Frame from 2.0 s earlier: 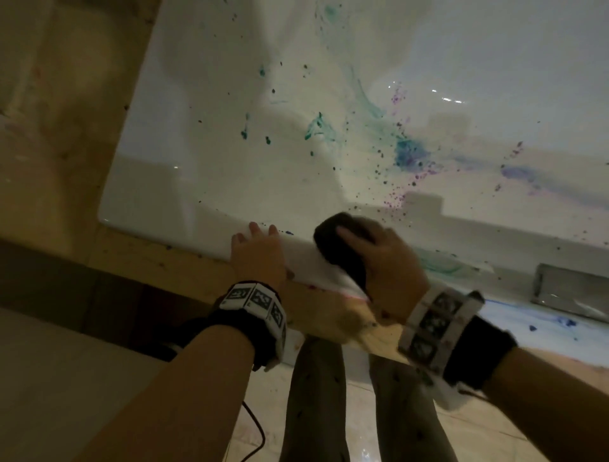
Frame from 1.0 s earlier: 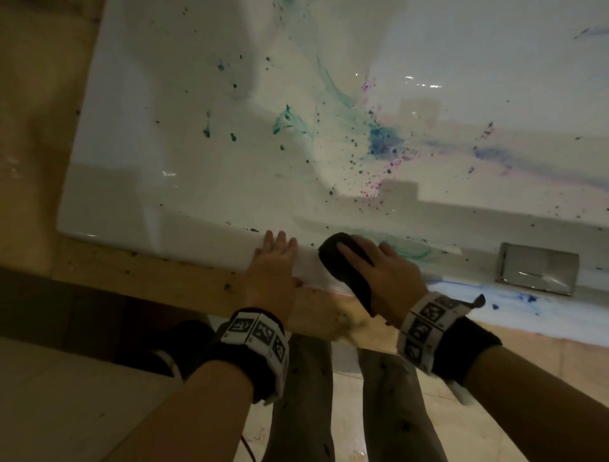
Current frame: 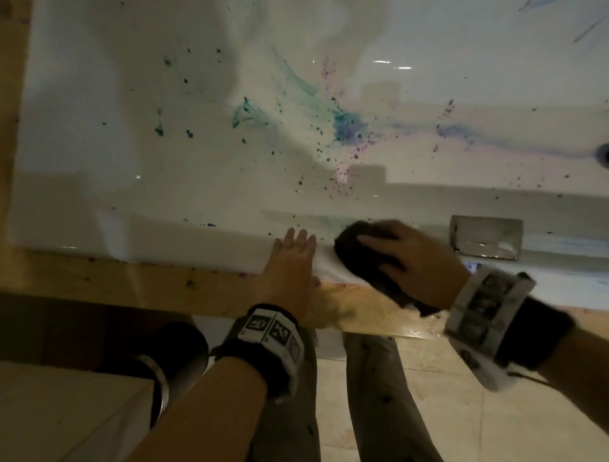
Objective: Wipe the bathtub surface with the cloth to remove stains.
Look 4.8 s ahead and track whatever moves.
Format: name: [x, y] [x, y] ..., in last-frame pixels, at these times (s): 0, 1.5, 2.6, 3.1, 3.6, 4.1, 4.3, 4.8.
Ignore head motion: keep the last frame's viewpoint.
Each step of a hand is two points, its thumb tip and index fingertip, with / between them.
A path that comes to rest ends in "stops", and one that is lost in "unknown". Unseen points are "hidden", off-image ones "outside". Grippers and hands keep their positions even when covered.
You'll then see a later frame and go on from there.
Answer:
dark cleaning cloth: [371, 257] [422, 274] [485, 261] [498, 271] [521, 269] [560, 296] [558, 292] [537, 270]
left hand: [319, 271]/[313, 225] [367, 270]/[366, 230] [401, 276]/[402, 231] [405, 270]/[409, 232] [537, 249]/[517, 245] [573, 270]/[544, 257] [563, 277]/[546, 250] [549, 292]/[532, 262]
right hand: [370, 263]/[355, 228] [438, 312]/[422, 276] [486, 251]/[481, 222] [488, 273]/[489, 240] [527, 267]/[534, 226] outside outside outside

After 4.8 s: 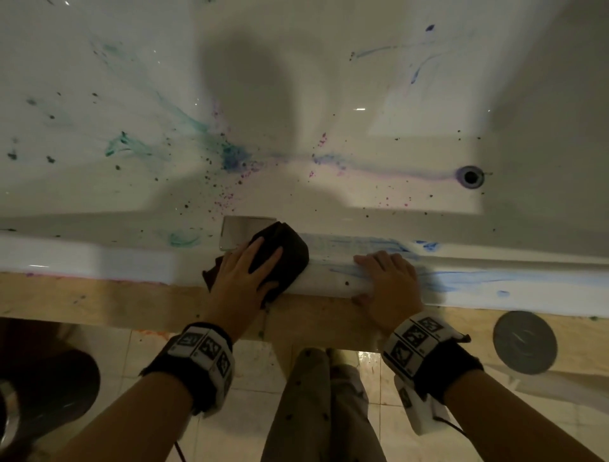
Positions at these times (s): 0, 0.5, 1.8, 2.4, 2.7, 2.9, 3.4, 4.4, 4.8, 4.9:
dark cleaning cloth: [273, 259] [280, 248] [369, 246] [377, 226] [412, 285] [406, 252] [437, 289] [416, 238] [488, 281] [483, 262]
left hand: [276, 278]/[278, 254] [259, 261]/[270, 236] [357, 255]/[362, 234] [366, 228]/[372, 209] [407, 303]/[413, 289] [401, 252]/[403, 234] [432, 306]/[435, 290] [411, 236]/[404, 223] [489, 297]/[483, 280] [477, 264]/[476, 250]
right hand: [352, 295]/[356, 258] [349, 292]/[354, 253] [426, 290]/[419, 251] [447, 285]/[435, 257] [473, 298]/[464, 256] [471, 302]/[464, 256] [503, 290]/[489, 252] [550, 304]/[540, 267] [549, 305]/[535, 264] [547, 304]/[536, 262]

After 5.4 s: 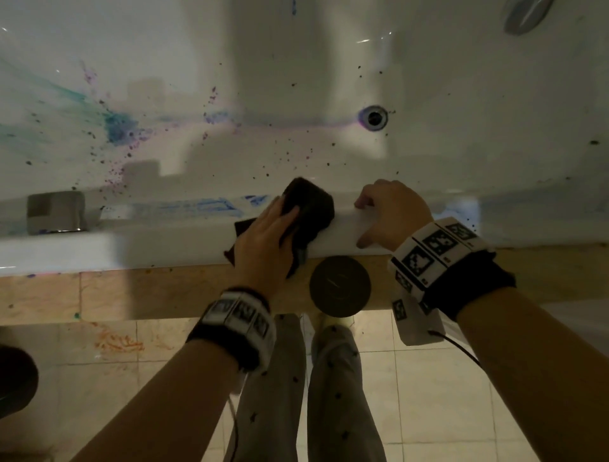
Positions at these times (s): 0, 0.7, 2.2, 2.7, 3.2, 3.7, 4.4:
dark cleaning cloth: [301, 218] [298, 254] [393, 203] [389, 214] [503, 225] [402, 186] [380, 177]
left hand: [294, 227]/[295, 208] [272, 259]/[274, 218] [304, 248]/[296, 211] [328, 237]/[326, 208] [363, 241]/[359, 196] [372, 237]/[360, 195] [352, 231]/[344, 173]
right hand: [356, 242]/[354, 201] [297, 233]/[316, 189] [399, 178]/[384, 142] [389, 225]/[367, 180] [508, 234]/[526, 186] [415, 185]/[409, 145] [377, 166]/[377, 158]

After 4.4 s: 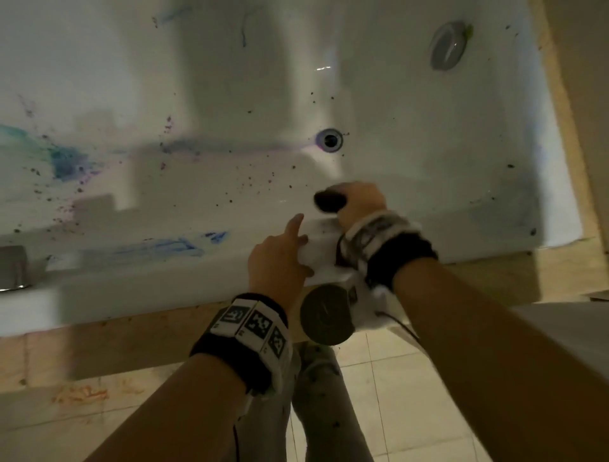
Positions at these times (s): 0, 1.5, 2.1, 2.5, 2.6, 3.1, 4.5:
dark cleaning cloth: [333, 208] [443, 208] [468, 223] [473, 161] [461, 201] [418, 176] [458, 195]
left hand: [311, 262]/[299, 207] [409, 255]/[390, 219] [410, 251]/[393, 217] [386, 246]/[367, 222] [386, 245]/[367, 222] [389, 247]/[366, 213] [439, 230]/[412, 207]
right hand: [329, 199]/[329, 190] [441, 209]/[422, 182] [466, 232]/[458, 208] [454, 136]/[442, 118] [446, 184]/[426, 167] [393, 165]/[395, 167] [465, 207]/[449, 180]

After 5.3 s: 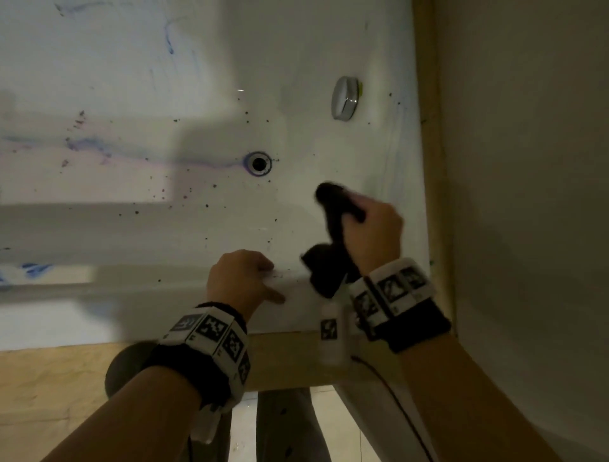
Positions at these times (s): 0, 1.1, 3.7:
dark cleaning cloth: [335, 236] [409, 170] outside
left hand: [287, 295]/[270, 264] [253, 123]/[262, 113] outside
right hand: [345, 208]/[338, 183] [418, 150]/[429, 122] [374, 92]/[405, 62]

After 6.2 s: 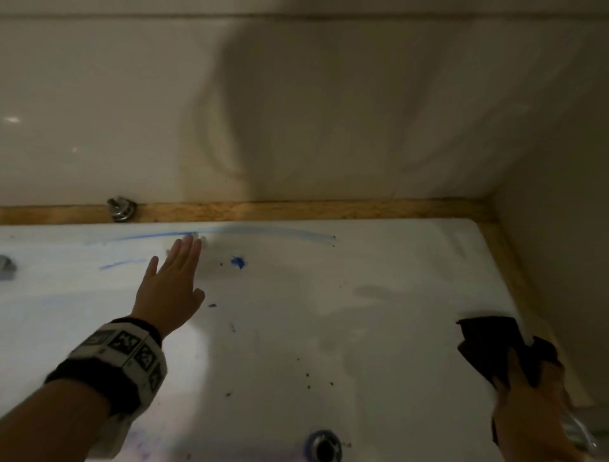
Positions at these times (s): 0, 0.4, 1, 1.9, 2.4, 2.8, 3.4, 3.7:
dark cleaning cloth: hidden [505, 331] [485, 277] [296, 226] [277, 241] [284, 241] [290, 240] [233, 204]
left hand: [203, 283]/[196, 232] [185, 271]/[208, 226] [177, 276]/[207, 228] [186, 265]/[212, 219] [193, 264]/[216, 218] [279, 246]/[286, 208] [279, 270]/[299, 245] [223, 220]/[231, 186]

